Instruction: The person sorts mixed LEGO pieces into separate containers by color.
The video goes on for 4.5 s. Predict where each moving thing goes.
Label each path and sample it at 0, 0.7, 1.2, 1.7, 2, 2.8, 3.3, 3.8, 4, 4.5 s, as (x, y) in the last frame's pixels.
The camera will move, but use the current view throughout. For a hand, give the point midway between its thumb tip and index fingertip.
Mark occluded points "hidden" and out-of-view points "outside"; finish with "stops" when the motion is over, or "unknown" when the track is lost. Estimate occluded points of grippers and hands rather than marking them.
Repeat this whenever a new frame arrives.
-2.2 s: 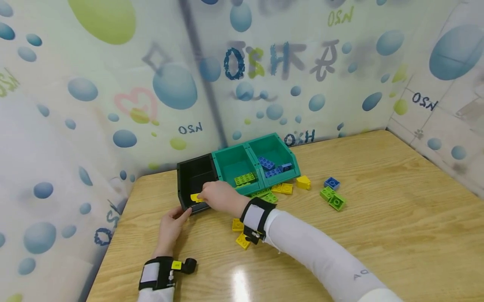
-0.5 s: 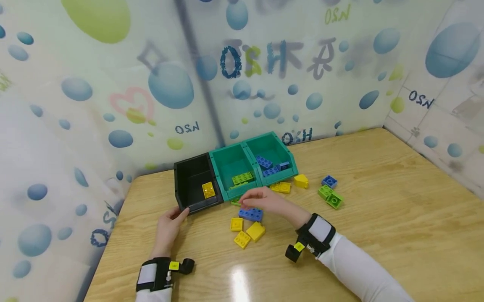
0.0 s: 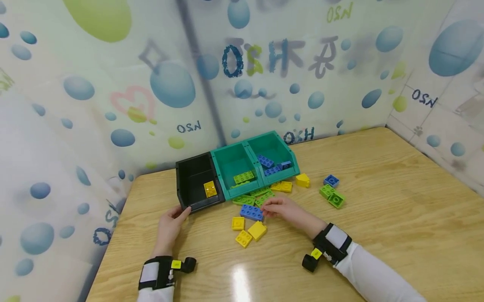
yellow smooth-sided LEGO brick: (257, 231) (256, 230) (258, 231) (260, 233) (259, 229) (209, 191) (206, 191) (200, 193) (200, 195) (197, 198)
right hand: (259, 209) (253, 230) (255, 233) (256, 236) (255, 232) (205, 192) (201, 196) (191, 203) (190, 206) (194, 210)

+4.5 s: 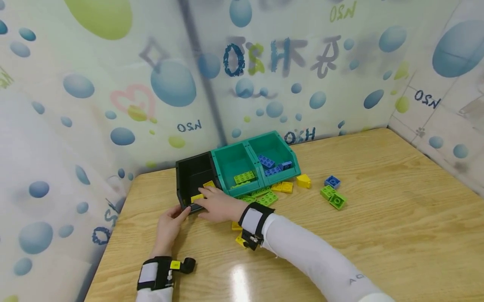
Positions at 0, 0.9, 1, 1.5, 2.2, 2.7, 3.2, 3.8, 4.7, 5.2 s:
yellow square LEGO brick: (240, 240) (244, 240) (246, 240) (254, 246) (261, 238) (263, 239) (251, 232) (210, 194) (205, 192) (205, 193)
right hand: (194, 210) (229, 244) (232, 245) (243, 251) (252, 243) (255, 243) (242, 235) (201, 191) (198, 212) (213, 225)

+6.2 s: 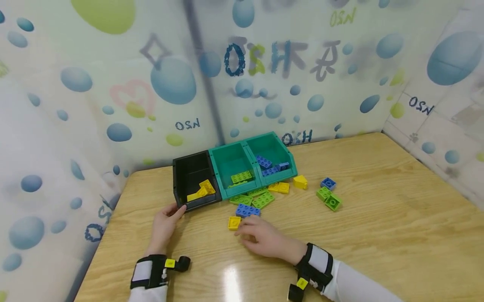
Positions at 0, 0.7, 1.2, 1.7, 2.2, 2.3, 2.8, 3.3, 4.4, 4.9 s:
yellow square LEGO brick: (234, 223) (238, 232) (239, 238) (237, 228) (206, 200) (203, 196) (200, 190) (190, 195) stops
right hand: (235, 240) (235, 241) (235, 242) (232, 229) (201, 202) (200, 198) (196, 202) (192, 202) (247, 217) (249, 215)

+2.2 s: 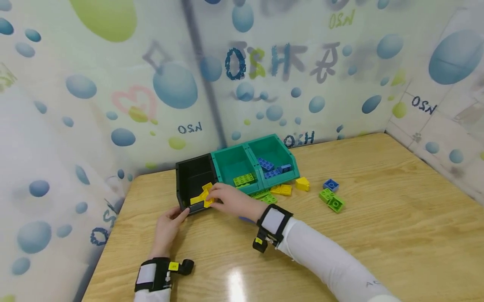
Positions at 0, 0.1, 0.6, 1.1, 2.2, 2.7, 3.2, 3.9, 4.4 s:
yellow square LEGO brick: (209, 202) (206, 198) (202, 193) (193, 198) stops
long blue LEGO brick: (246, 220) (246, 220) hidden hidden (249, 214) (250, 213) (251, 217) (260, 191) (279, 167)
right hand: (204, 204) (202, 201) (199, 205) (195, 205) (249, 219) (251, 217) (251, 221) (262, 195) (278, 172)

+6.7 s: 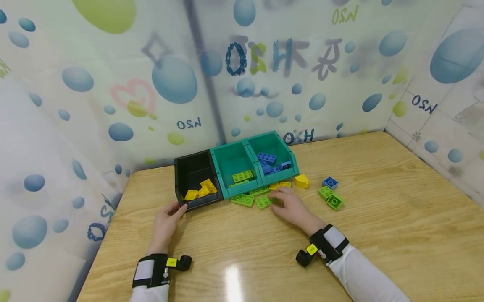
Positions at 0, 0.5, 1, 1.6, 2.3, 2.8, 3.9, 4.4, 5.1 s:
long green LEGO brick: (265, 201) (269, 201) (269, 204) (251, 187) (230, 175) (227, 170) stops
right hand: (264, 203) (265, 204) (266, 207) (251, 193) (230, 183) (234, 191) (247, 205) (246, 208) (250, 214)

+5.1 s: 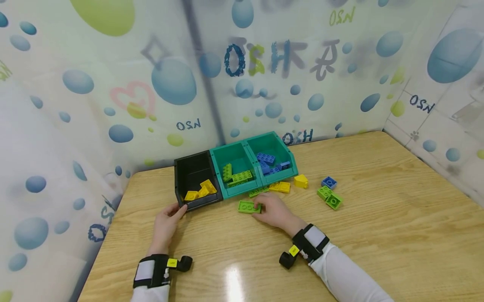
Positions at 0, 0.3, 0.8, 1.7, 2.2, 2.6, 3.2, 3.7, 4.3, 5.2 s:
long green LEGO brick: (249, 207) (249, 207) (242, 188) (234, 172) stops
long green LEGO brick: (257, 192) (257, 192) (257, 192) (257, 192) (257, 192) (257, 192) (257, 192) (256, 193) (260, 199) (259, 203)
right hand: (250, 213) (249, 212) (244, 190) (230, 178) (233, 179) (254, 188) (256, 193) (256, 198) (254, 199) (251, 205)

